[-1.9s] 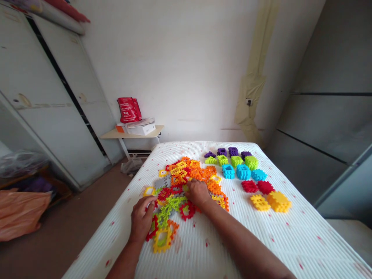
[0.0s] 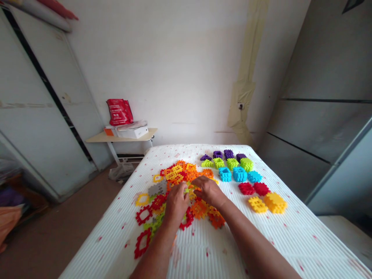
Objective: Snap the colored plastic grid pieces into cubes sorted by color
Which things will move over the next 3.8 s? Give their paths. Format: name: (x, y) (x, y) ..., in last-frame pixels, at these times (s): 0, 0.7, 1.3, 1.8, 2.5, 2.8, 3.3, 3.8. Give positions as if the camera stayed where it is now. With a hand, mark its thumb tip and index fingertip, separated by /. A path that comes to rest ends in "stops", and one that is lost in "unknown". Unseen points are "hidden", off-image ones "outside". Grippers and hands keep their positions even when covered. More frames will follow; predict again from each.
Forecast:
lime green triangular grid piece: (190, 187) (190, 188) (206, 160) stops
left hand: (184, 194)/(188, 189) (185, 193)/(187, 194) (185, 190)/(186, 182) (183, 190)/(185, 183) (167, 183)/(170, 178) (133, 199)/(133, 193) (142, 205)/(143, 198) (139, 206)/(143, 199)
right hand: (196, 191)/(191, 187) (196, 192)/(190, 187) (209, 162)/(206, 160) (201, 154)/(201, 152) (206, 179)/(205, 177) (201, 181)/(203, 179) (186, 195)/(187, 192) (173, 215)/(173, 217)

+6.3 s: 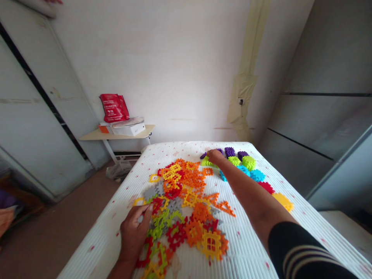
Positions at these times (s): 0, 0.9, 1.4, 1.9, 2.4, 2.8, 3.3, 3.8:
lime green square frame piece: hidden (170, 212) (170, 208) (169, 201) (164, 209) (161, 205) stops
left hand: (151, 208)/(151, 208) (158, 214)/(160, 215) (158, 213)/(159, 214) (157, 213)/(161, 210) (156, 213)/(159, 218) (156, 213)/(155, 220) (159, 214)/(158, 218) (155, 212)/(154, 218)

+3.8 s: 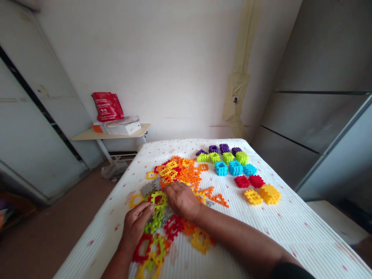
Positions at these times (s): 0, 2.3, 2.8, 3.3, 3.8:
lime green square frame piece: (158, 199) (212, 156) stops
lime green triangular grid piece: hidden (156, 217) (157, 213) (158, 209) (154, 211)
left hand: (153, 206)/(152, 212) (149, 205)/(151, 207) (160, 216)/(159, 212) (159, 212)/(159, 203) (153, 207)/(153, 191)
right hand: (167, 196)/(165, 195) (216, 157)/(210, 151) (198, 194)/(192, 193) (194, 199)/(192, 198) (192, 199)/(191, 199)

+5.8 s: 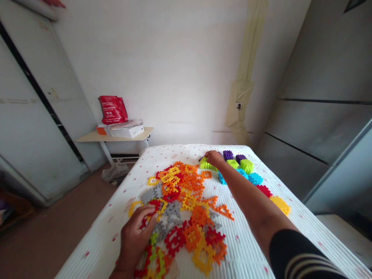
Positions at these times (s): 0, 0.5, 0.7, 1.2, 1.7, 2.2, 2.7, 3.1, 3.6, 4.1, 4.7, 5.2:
lime green triangular grid piece: hidden hidden hidden hidden hidden (153, 198) (155, 197) (161, 197) (171, 197) (175, 193) (178, 196) (202, 161)
left hand: (154, 216)/(154, 212) (152, 215)/(153, 212) (146, 212)/(147, 210) (142, 206)/(140, 194) (146, 200)/(146, 191) (152, 202)/(154, 193) (150, 201)/(149, 184) (157, 200)/(161, 196) (166, 203)/(172, 201) (163, 201)/(164, 200) (167, 204)/(169, 202) (159, 200)/(160, 197)

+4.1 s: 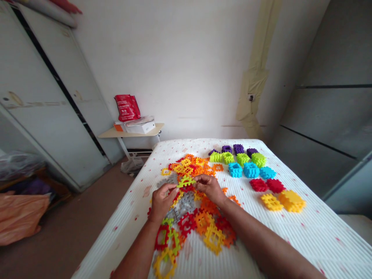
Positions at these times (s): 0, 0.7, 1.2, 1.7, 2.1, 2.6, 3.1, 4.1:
lime green triangular grid piece: (186, 182) (189, 186) (212, 154) (214, 155) stops
lime green triangular grid piece: (166, 222) (166, 222) (166, 222) (166, 222) (166, 222) (166, 222) (165, 222) (174, 199)
left hand: (176, 189)/(177, 188) (180, 192)/(181, 191) (173, 188)/(173, 185) (170, 187)/(170, 186) (170, 187)/(170, 187) (162, 200)/(161, 202) (155, 225)/(166, 219) (163, 205)/(165, 206)
right hand: (194, 185)/(194, 184) (192, 189)/(190, 183) (214, 158)/(211, 153) (219, 154)/(215, 151) (219, 154)/(216, 153) (211, 171)/(207, 170) (217, 185)/(214, 186) (214, 185)/(212, 187)

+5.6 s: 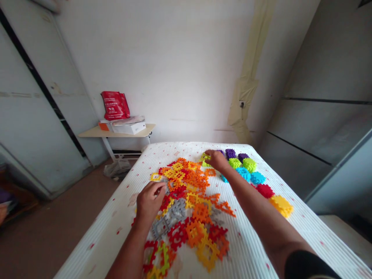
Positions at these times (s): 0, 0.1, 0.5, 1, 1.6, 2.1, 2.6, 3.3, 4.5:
lime green triangular grid piece: (162, 257) (162, 257) (162, 257) (162, 257) (162, 257) (162, 251) (165, 242) (181, 199) (190, 197)
yellow square frame piece: outside outside outside outside outside (161, 256) (166, 237) hidden hidden
yellow window grid piece: (207, 254) (207, 254) (207, 254) (207, 254) (207, 256) (197, 236) (193, 211) hidden hidden
left hand: (164, 188)/(166, 185) (161, 187)/(164, 185) (161, 188)/(163, 186) (161, 188)/(163, 186) (159, 254)/(164, 233) (154, 267)/(165, 244) (164, 246)/(167, 236) (177, 192)/(176, 189) (181, 196)/(183, 196)
right hand: (207, 162)/(204, 155) (210, 157)/(207, 152) (210, 159)/(207, 154) (208, 157)/(206, 152) (216, 257)/(207, 243) (206, 250)/(199, 238) (194, 214)/(195, 209) (212, 199)/(207, 199) (196, 202)/(197, 196)

